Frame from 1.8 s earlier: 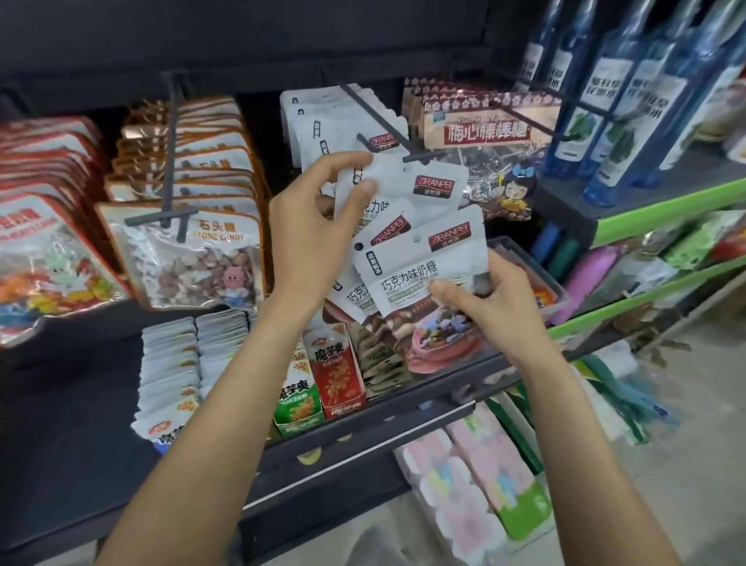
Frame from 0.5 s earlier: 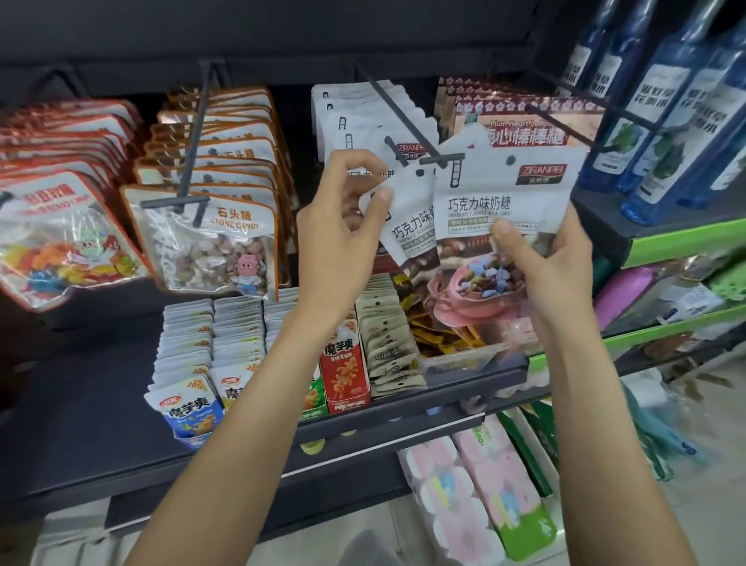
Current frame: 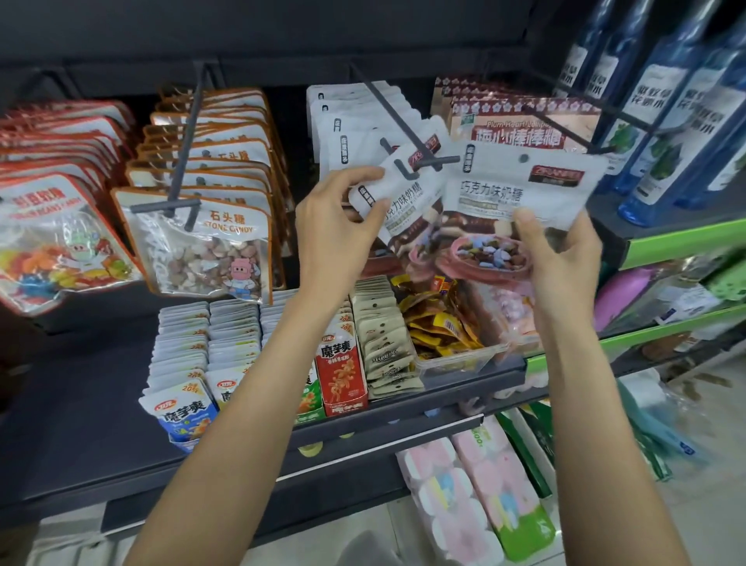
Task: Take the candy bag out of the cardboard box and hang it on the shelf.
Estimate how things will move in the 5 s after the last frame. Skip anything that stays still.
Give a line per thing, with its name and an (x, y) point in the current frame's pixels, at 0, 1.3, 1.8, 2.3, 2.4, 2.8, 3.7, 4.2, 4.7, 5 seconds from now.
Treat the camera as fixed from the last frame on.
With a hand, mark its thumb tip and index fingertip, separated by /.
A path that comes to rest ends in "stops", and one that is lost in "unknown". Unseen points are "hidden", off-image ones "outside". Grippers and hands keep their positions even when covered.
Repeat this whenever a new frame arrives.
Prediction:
white chocolate milk candy bag: (507, 219) (381, 199) (389, 218) stops
left hand: (386, 195)/(383, 170) (374, 210)/(338, 127) (375, 231)/(344, 165) (215, 416)/(234, 399) (147, 499)/(164, 473) outside outside outside outside outside
right hand: (519, 207)/(532, 189) (391, 206)/(423, 149) (424, 233)/(437, 198) (276, 389)/(278, 363) (221, 453)/(215, 421) outside outside outside outside outside

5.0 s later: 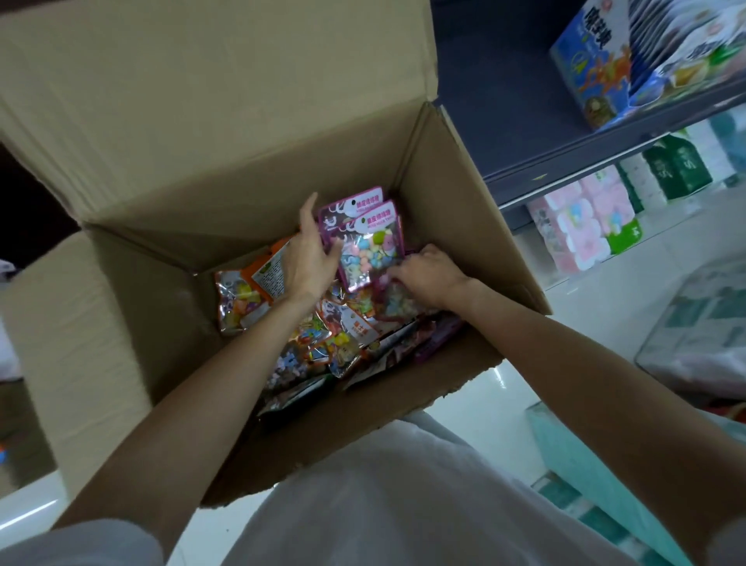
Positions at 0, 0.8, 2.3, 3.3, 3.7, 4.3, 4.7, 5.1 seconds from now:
pink-edged marshmallow bag: hidden (699, 300) outside outside outside outside outside outside
pink-edged marshmallow bag: hidden hidden (696, 98) outside (743, 66) (705, 83) (665, 88) (653, 99)
pink-edged marshmallow bag: hidden (364, 216) (646, 89) outside outside outside outside outside
left hand: (338, 239)/(309, 196) (316, 199)/(359, 202) (684, 102)/(664, 74) outside outside (742, 24)/outside (687, 34)/outside (674, 37)/outside
right hand: (402, 284)/(390, 272) (550, 221)/(516, 190) outside outside outside outside outside outside

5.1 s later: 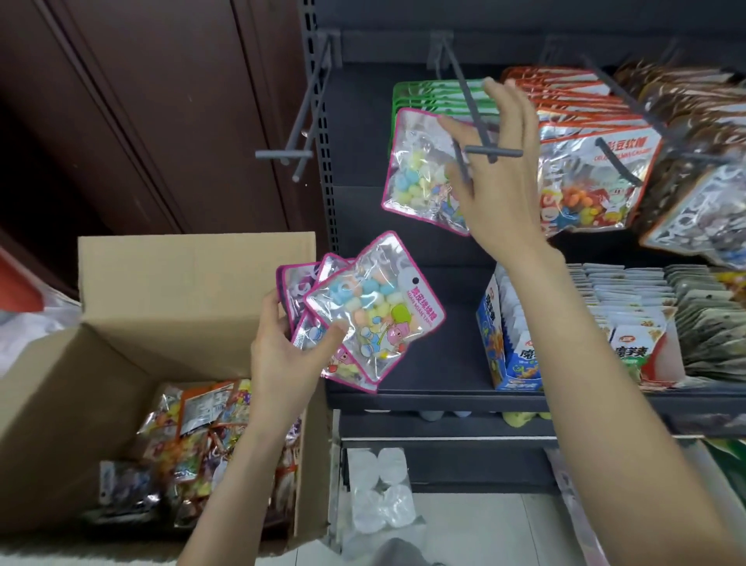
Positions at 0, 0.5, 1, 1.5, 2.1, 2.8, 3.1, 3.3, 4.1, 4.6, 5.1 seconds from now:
pink-edged marshmallow bag: (429, 173) (450, 160) (450, 160) hidden hidden hidden hidden hidden hidden hidden hidden
pink-edged marshmallow bag: (377, 307) (471, 267) (467, 233) (443, 163) (461, 162) (461, 162) (461, 162) (461, 162) (461, 162) hidden hidden
pink-edged marshmallow bag: (336, 356) (399, 327) (388, 326) (374, 323) (421, 305) (520, 279) (550, 275) (511, 248) (495, 197) (455, 130) (496, 152)
pink-edged marshmallow bag: (297, 292) (333, 286) (315, 286) (307, 288) (331, 269) (416, 325) (363, 349) (433, 318) (457, 286) (426, 214) (433, 291)
left hand: (346, 323)/(305, 289) (389, 317)/(350, 286) (373, 312)/(327, 278) (361, 313)/(319, 288) (393, 299)/(346, 259) (392, 286)/(403, 288) (361, 312)/(359, 308) (416, 274)/(429, 271) (426, 234)/(437, 237) (404, 175)/(397, 166) (410, 254)/(402, 244)
right hand: (457, 158)/(462, 119) (500, 269)/(508, 256) (504, 210)/(494, 168) (448, 175)/(469, 132) (419, 298)/(448, 258) (524, 242)/(542, 239) (497, 234)/(485, 202) (454, 224)/(448, 191) (522, 201)/(514, 161) (460, 155)/(473, 120) (455, 279)/(473, 259)

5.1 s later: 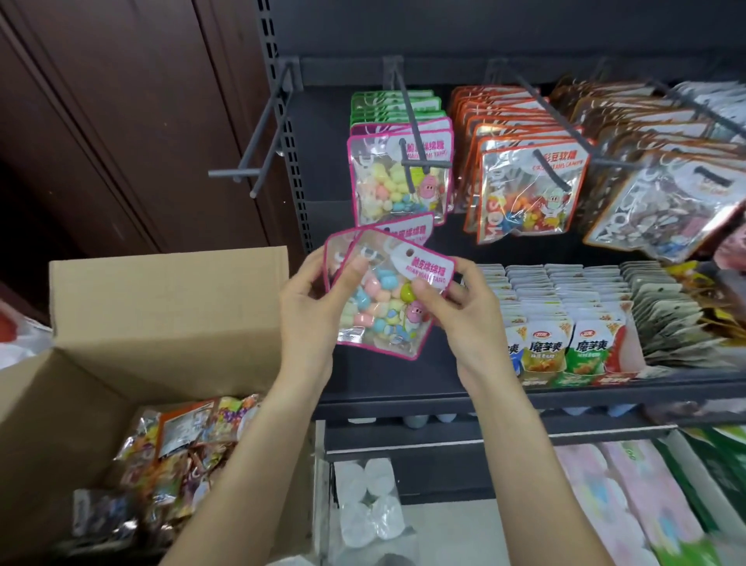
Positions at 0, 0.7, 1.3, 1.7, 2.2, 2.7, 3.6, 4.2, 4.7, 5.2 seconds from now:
pink-edged marshmallow bag: (367, 245) (390, 206) (382, 199) (392, 165) (397, 160) (397, 160) hidden hidden hidden hidden
pink-edged marshmallow bag: (390, 294) (421, 278) (414, 266) (415, 253) (431, 239) (427, 233) (406, 177) (410, 182) stops
left hand: (363, 260)/(359, 251) (378, 185)/(360, 163) (388, 196)/(362, 150) (381, 168)/(360, 117) (399, 224)/(388, 188) (415, 248)/(394, 199) (389, 194)/(376, 148) (358, 235)/(349, 190) (147, 489)/(170, 462) (150, 423)/(158, 397)
right hand: (412, 282)/(429, 263) (445, 242)/(460, 214) (433, 229)/(435, 190) (434, 225)/(426, 181) (459, 205)/(472, 166) (450, 193)/(443, 157) (416, 201)/(424, 176) (396, 242)/(406, 211) (250, 464)/(238, 452) (210, 421)/(220, 399)

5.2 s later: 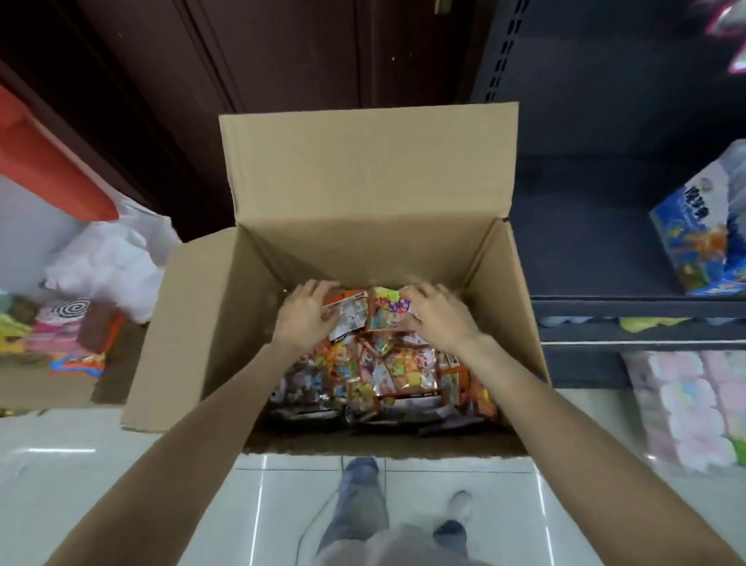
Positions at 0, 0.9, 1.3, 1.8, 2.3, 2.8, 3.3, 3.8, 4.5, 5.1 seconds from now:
orange-edged fruit candy bag: (394, 309) (398, 314) (419, 277) (420, 252) (446, 245) outside outside outside outside outside
orange-edged fruit candy bag: hidden hidden (362, 302) (337, 250) (357, 263) (509, 235) (627, 219) (553, 142) (639, 142) outside
orange-edged fruit candy bag: (346, 315) (358, 321) (344, 289) (310, 239) (335, 216) (530, 161) (615, 108) (580, 48) (607, 33) (590, 162)
left hand: (336, 309)/(335, 284) (359, 334)/(350, 288) (348, 275)/(332, 260) (346, 264)/(325, 227) (344, 236)/(337, 211) (494, 163)/(511, 144) (616, 119)/outside (528, 71)/outside (584, 60)/(589, 34) (665, 23)/(661, 43)
right hand: (404, 311)/(403, 289) (403, 333)/(429, 289) (435, 292)/(448, 270) (428, 270)/(455, 250) (460, 262)/(488, 231) outside outside outside (662, 109)/(695, 99) outside

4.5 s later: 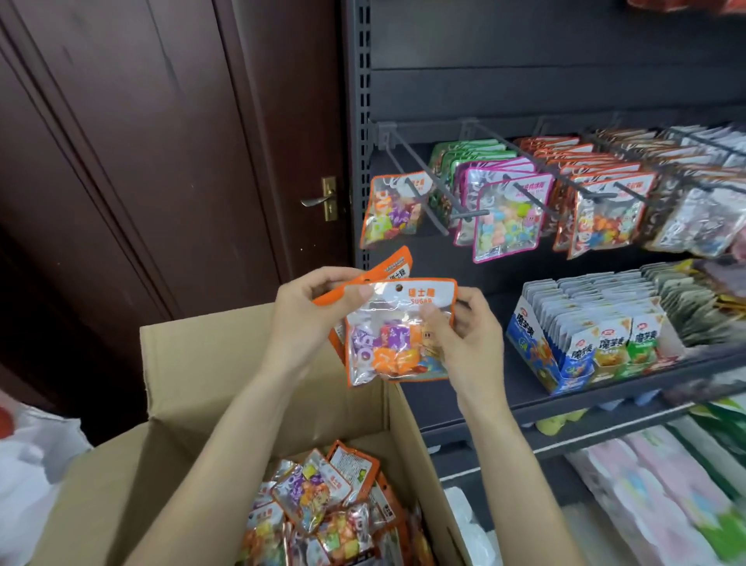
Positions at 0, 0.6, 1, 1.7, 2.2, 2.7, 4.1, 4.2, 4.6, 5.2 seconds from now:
orange-edged fruit candy bag: (400, 331) (448, 282) (441, 267) (405, 210) (405, 210) (405, 210) hidden hidden hidden hidden
orange-edged fruit candy bag: (367, 280) (382, 342) (369, 333) (347, 322) (434, 295) (455, 293) (403, 199) (404, 201) (404, 201) hidden
left hand: (369, 286)/(366, 275) (401, 267)/(402, 277) (390, 256)/(388, 265) (328, 251)/(341, 284) (397, 287)/(372, 250) (443, 310)/(424, 251) (380, 231)/(369, 188) (370, 236)/(364, 200) (295, 416)/(302, 406) (304, 496)/(288, 459)
right hand: (424, 302)/(437, 296) (481, 251)/(476, 229) (467, 237)/(465, 221) (349, 365)/(367, 295) (440, 307)/(457, 286) (463, 304)/(517, 280) (391, 267)/(410, 227) (390, 288)/(398, 251) (363, 435)/(352, 424) (326, 474)/(345, 438)

